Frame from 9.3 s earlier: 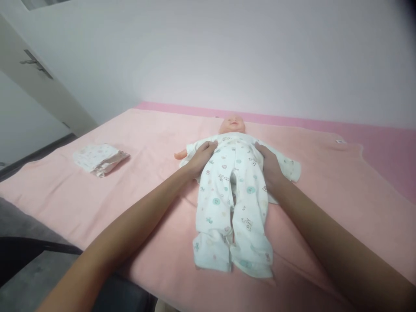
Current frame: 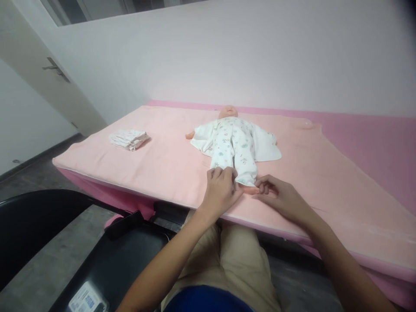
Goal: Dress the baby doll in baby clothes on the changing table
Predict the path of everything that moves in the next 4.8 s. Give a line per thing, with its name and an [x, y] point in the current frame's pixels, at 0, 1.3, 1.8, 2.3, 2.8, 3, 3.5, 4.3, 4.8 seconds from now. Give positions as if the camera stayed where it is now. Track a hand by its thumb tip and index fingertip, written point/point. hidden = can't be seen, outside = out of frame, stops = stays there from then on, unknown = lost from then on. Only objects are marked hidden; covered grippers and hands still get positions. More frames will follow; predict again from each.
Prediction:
white patterned baby pants: [233, 151] [233, 160] [230, 164] stops
white patterned baby shirt: [233, 138] [233, 138] [231, 137] [230, 136] [227, 123] [227, 126] [229, 129] [230, 135] [229, 134]
left hand: [236, 185]/[237, 179] [225, 198]/[230, 190] [195, 142]/[189, 144] [192, 135]/[188, 139] [228, 137]/[229, 132] [210, 145]/[212, 136] [209, 147]/[206, 146] [231, 112]/[223, 118] [233, 108]/[224, 112]
right hand: [254, 193]/[258, 188] [265, 205]/[264, 200] [271, 154]/[278, 155] [268, 150]/[274, 147] [232, 136]/[233, 116] [248, 147]/[251, 135] [248, 154]/[257, 158] [244, 122]/[251, 125] [230, 110]/[233, 115]

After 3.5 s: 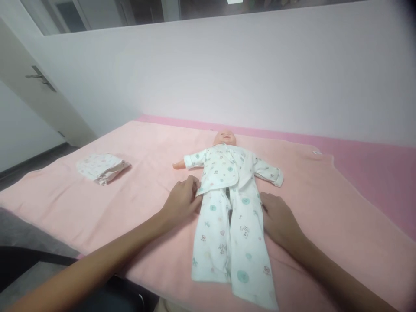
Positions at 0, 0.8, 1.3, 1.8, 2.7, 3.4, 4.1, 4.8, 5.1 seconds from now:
left hand: [203, 193]/[199, 192] [231, 144]/[221, 150] [233, 140]/[222, 145] [237, 183]/[232, 161] [198, 196]/[200, 190] [225, 165]/[225, 169] [234, 171]/[231, 171] [236, 173]/[234, 173] [236, 174]/[234, 175]
right hand: [254, 204]/[266, 213] [247, 155]/[255, 159] [229, 141]/[233, 147] [256, 178]/[261, 184] [231, 183]/[230, 173] [230, 169]/[238, 171] [240, 168]/[241, 171] [241, 170]/[239, 170] [238, 178]/[239, 170]

